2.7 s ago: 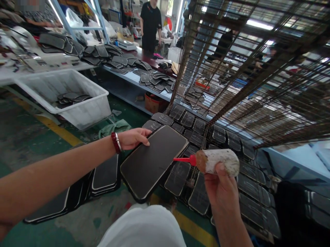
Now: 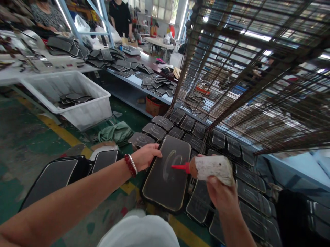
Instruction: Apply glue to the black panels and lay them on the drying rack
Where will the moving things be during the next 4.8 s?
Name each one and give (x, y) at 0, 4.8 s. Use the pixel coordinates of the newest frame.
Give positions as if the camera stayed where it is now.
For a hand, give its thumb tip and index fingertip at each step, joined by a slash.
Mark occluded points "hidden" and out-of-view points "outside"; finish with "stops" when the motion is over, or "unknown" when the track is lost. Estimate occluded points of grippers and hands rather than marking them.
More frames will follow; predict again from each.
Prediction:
black panel with pale edging: (51, 182) (58, 189)
left hand: (162, 158)/(167, 150) (43, 191)/(34, 193)

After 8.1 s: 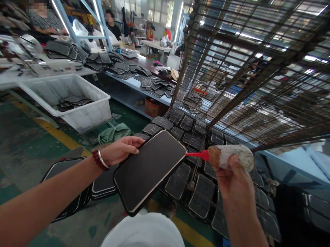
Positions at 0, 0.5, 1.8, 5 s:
glue bottle with red nozzle: (228, 158) (212, 161) (218, 166) (189, 148)
black panel with pale edging: (150, 171) (150, 166) (156, 148) (133, 153)
left hand: (139, 154)/(145, 144) (141, 150)/(146, 141) (141, 148)/(138, 143) (116, 158)/(129, 146)
right hand: (233, 155)/(233, 149) (214, 159)/(216, 153) (219, 168)/(225, 159) (192, 137)/(187, 134)

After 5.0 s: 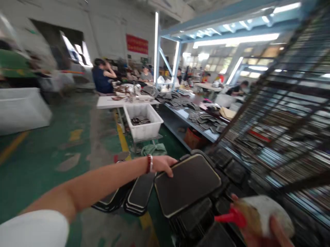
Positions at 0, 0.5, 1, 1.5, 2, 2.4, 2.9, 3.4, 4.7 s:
glue bottle with red nozzle: (260, 217) (300, 214) (304, 231) (284, 234) (275, 246) outside outside outside (278, 233)
black panel with pale edging: (188, 185) (189, 197) (194, 198) (197, 198) (198, 198) (198, 195) (196, 187) (202, 195) (209, 204)
left hand: (174, 181)/(185, 175) (176, 185)/(190, 182) (183, 187)/(195, 183) (188, 187)/(199, 182) (191, 187)/(200, 182) (191, 186)/(198, 182) (190, 181)/(195, 177) (195, 190)/(199, 182) (203, 197)/(208, 189)
right hand: (269, 204)/(256, 194) (308, 214)/(305, 204) (313, 229)/(313, 223) (291, 234)/(291, 227) outside/(281, 237) outside/(281, 246) outside outside/(308, 241) (282, 238)/(293, 230)

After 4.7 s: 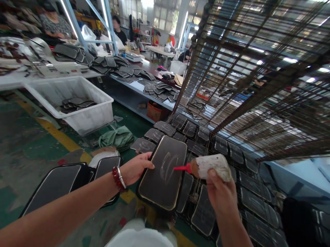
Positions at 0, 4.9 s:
glue bottle with red nozzle: (209, 167) (226, 201)
right hand: (210, 171)/(216, 160) (233, 200)/(230, 195)

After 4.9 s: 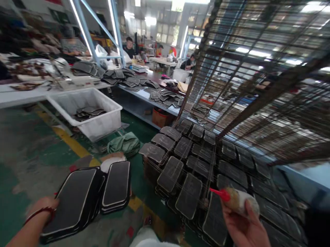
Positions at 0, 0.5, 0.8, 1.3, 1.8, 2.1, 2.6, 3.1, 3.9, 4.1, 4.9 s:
glue bottle with red nozzle: (239, 202) (243, 204) (240, 195) (254, 168) (259, 170) (257, 173) (261, 184) (259, 181) (232, 188) (229, 191) (239, 194)
black panel with pale edging: hidden hidden hidden (164, 197) (171, 211) (168, 202) (165, 190) (171, 185) (171, 180) (171, 178) (171, 163)
right hand: (245, 200)/(242, 196) (248, 201)/(244, 199) (247, 193)/(241, 189) (265, 166)/(258, 157) (263, 168)/(260, 158) (262, 172)/(257, 162) (268, 184)/(256, 167) (265, 179)/(262, 173) (235, 187)/(234, 178) (231, 191)/(230, 181) (239, 194)/(242, 184)

